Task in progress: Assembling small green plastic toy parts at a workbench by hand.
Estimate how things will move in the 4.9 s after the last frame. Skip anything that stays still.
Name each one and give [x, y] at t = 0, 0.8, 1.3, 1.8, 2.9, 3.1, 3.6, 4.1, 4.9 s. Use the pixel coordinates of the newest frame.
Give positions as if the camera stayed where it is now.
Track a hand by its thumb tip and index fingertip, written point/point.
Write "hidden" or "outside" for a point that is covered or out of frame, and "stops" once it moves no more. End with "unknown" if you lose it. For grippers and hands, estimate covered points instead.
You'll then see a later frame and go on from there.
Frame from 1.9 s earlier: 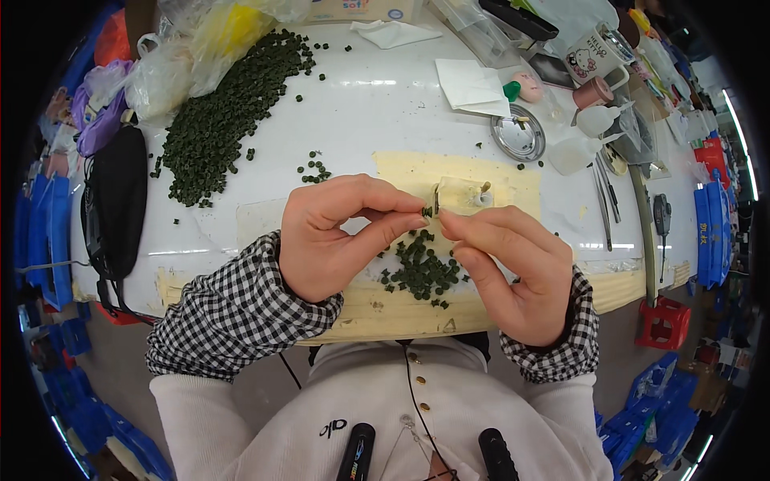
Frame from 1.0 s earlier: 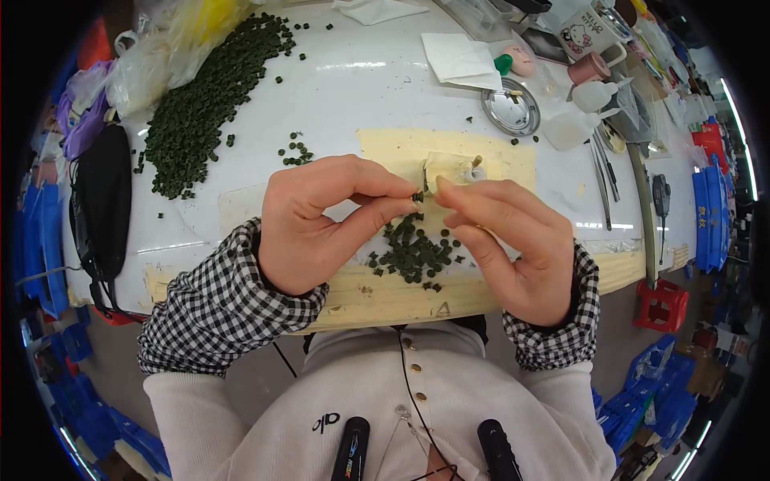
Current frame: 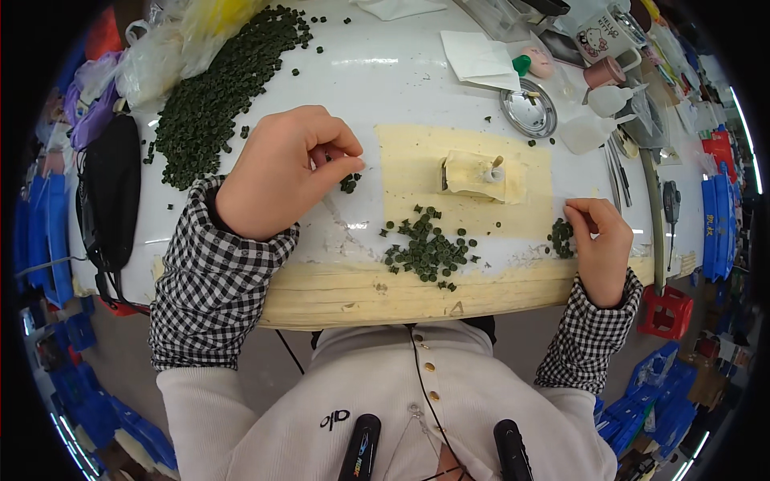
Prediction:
small green plastic toy part: hidden [413, 184] [421, 192] [428, 197] [442, 212] [442, 216] [433, 190] [429, 187] [425, 184]
small green plastic disc: hidden hidden hidden [467, 216] [447, 211] [446, 217] [435, 190] [431, 187] [428, 184]
left hand: [351, 161]/[349, 152] [400, 191]/[407, 178] [406, 188]/[421, 180] [409, 204]/[420, 187] [414, 236]/[425, 212] [415, 238]/[428, 219] [408, 213]/[420, 187] [404, 204]/[418, 181] [401, 196]/[418, 176]
right hand: [573, 209]/[577, 207] [586, 201]/[589, 193] [577, 193]/[578, 186] [476, 227]/[457, 196] [454, 214]/[437, 203] [450, 220]/[438, 203] [455, 222]/[442, 182] [448, 225]/[433, 179] [451, 227]/[430, 181]

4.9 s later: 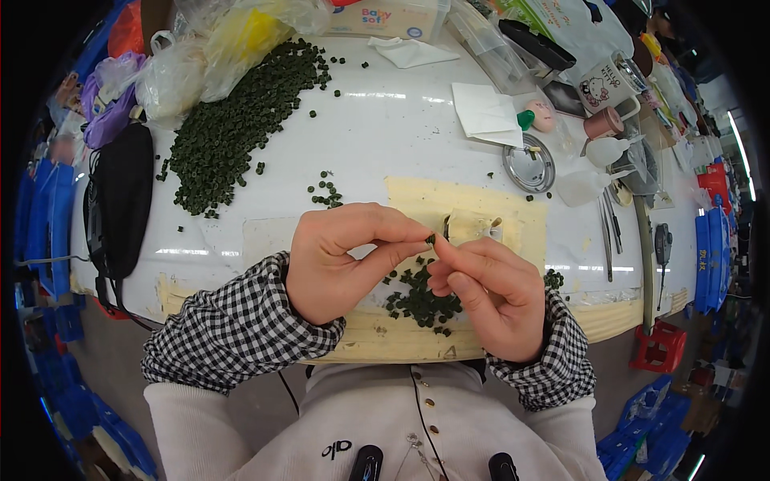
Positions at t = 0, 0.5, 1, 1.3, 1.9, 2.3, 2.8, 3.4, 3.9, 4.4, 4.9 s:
small green plastic toy part: [430, 239] [430, 236] [429, 240] [430, 241] [423, 234] [423, 243] [426, 234] [433, 246] [437, 254] [432, 250] [431, 239]
small green plastic disc: [432, 239] [434, 236] [431, 240] [433, 241] [426, 234] [427, 243] [429, 234] [437, 246] [439, 254] [436, 250] [434, 239]
glue needle with tan handle: [496, 222] [496, 222] [496, 222] [496, 222] [496, 222] [496, 222] [496, 222] [507, 253] [472, 251] [517, 219] [503, 222]
left hand: [407, 249]/[424, 232] [410, 248]/[424, 231] [408, 251]/[422, 237] [408, 251]/[421, 236] [407, 247]/[417, 232] [405, 251]/[419, 238] [405, 245]/[417, 232] [410, 257]/[425, 243] [410, 265]/[427, 250] [413, 260]/[426, 245] [411, 255]/[425, 234]
right hand: [450, 279]/[435, 237] [461, 273]/[444, 231] [447, 281]/[434, 241] [477, 262]/[471, 223] outside outside [513, 236]/[521, 213] [517, 253]/[527, 238] [486, 251]/[479, 233] [529, 215]/[535, 213] [475, 275]/[465, 235]

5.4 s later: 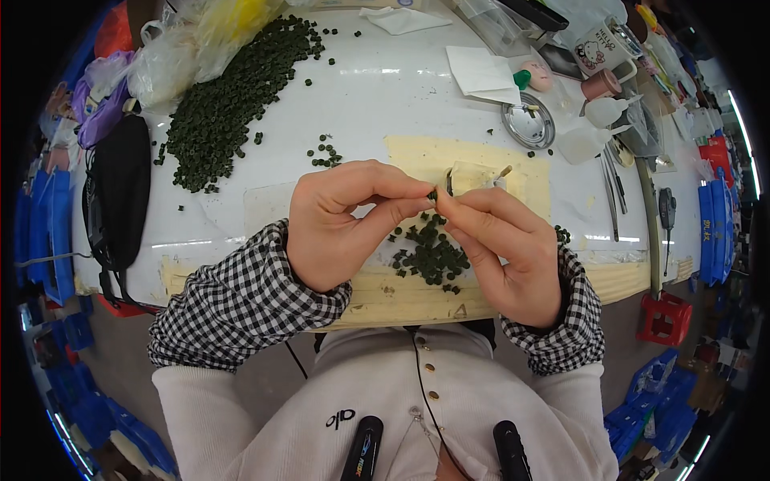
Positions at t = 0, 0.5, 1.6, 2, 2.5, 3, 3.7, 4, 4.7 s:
small green plastic toy part: [432, 195] [430, 223] hidden hidden hidden hidden hidden hidden hidden
small green plastic disc: [434, 195] [432, 224] hidden hidden hidden hidden hidden hidden hidden
small green plastic toy part: hidden hidden hidden hidden [422, 211] [433, 212] [436, 213] [437, 216] [430, 203]
small green plastic disc: hidden hidden hidden hidden hidden [461, 211] [447, 217] [444, 217] [434, 203]
left hand: [408, 208]/[425, 192] [412, 226]/[422, 214] [342, 137]/[339, 131] [366, 185]/[365, 175] [410, 216]/[414, 204] [416, 212]/[433, 201] [419, 219]/[427, 204] [420, 221]/[428, 209] [412, 212]/[421, 195]
right hand: [458, 234]/[440, 194] [594, 235]/[594, 213] [554, 202]/[557, 198] [566, 200]/[571, 198] [482, 244]/[474, 225] [469, 225]/[453, 198] [453, 231]/[443, 201] [454, 231]/[441, 201] [449, 231]/[435, 201]

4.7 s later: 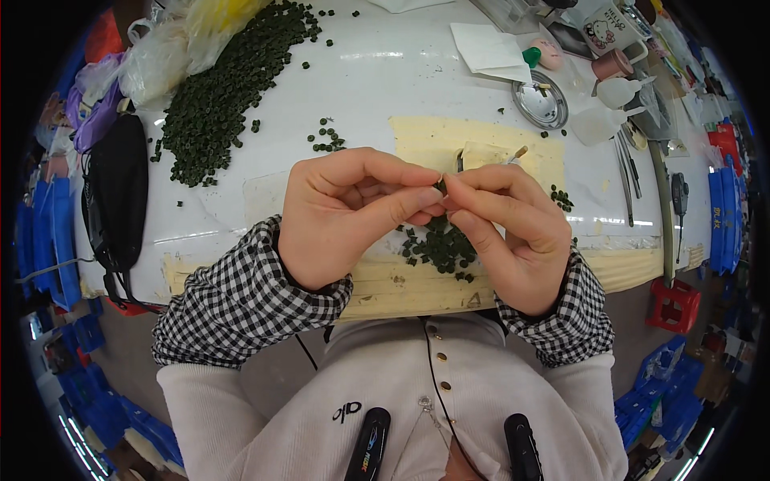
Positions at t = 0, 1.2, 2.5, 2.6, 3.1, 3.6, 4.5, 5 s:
small green plastic toy part: [439, 186] [436, 182] [447, 203] [448, 204] [447, 201] [442, 192] [438, 185] [425, 206]
small green plastic disc: [443, 186] [439, 182] [449, 203] [450, 204] [450, 201] [445, 192] [442, 185] [427, 205]
left hand: [420, 197]/[429, 178] [415, 193]/[429, 176] [418, 212]/[437, 197] [418, 213]/[436, 198] [420, 214]/[437, 196] [417, 204]/[431, 187] [411, 199]/[432, 181] [408, 208]/[419, 198]
right hand: [460, 217]/[444, 185] [460, 221]/[440, 185] [507, 177]/[500, 173] [507, 179]/[499, 174] [548, 162]/[545, 160] [528, 154]/[540, 145] [462, 223]/[442, 181] [503, 200]/[503, 158]

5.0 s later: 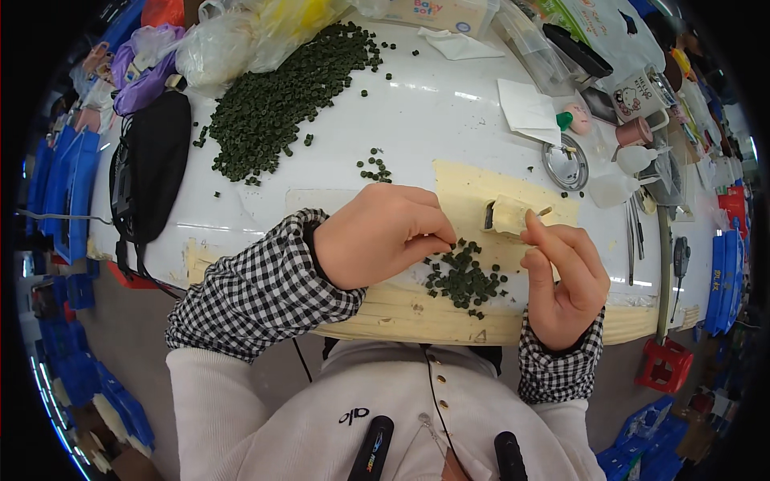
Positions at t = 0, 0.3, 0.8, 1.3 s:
left hand: [438, 245]/[448, 238] [400, 184]/[404, 174] [371, 145]/[371, 139] [357, 146]/[360, 139]
right hand: [522, 250]/[528, 215] [554, 250]/[561, 220] [587, 249]/[589, 237] [566, 247]/[573, 248]

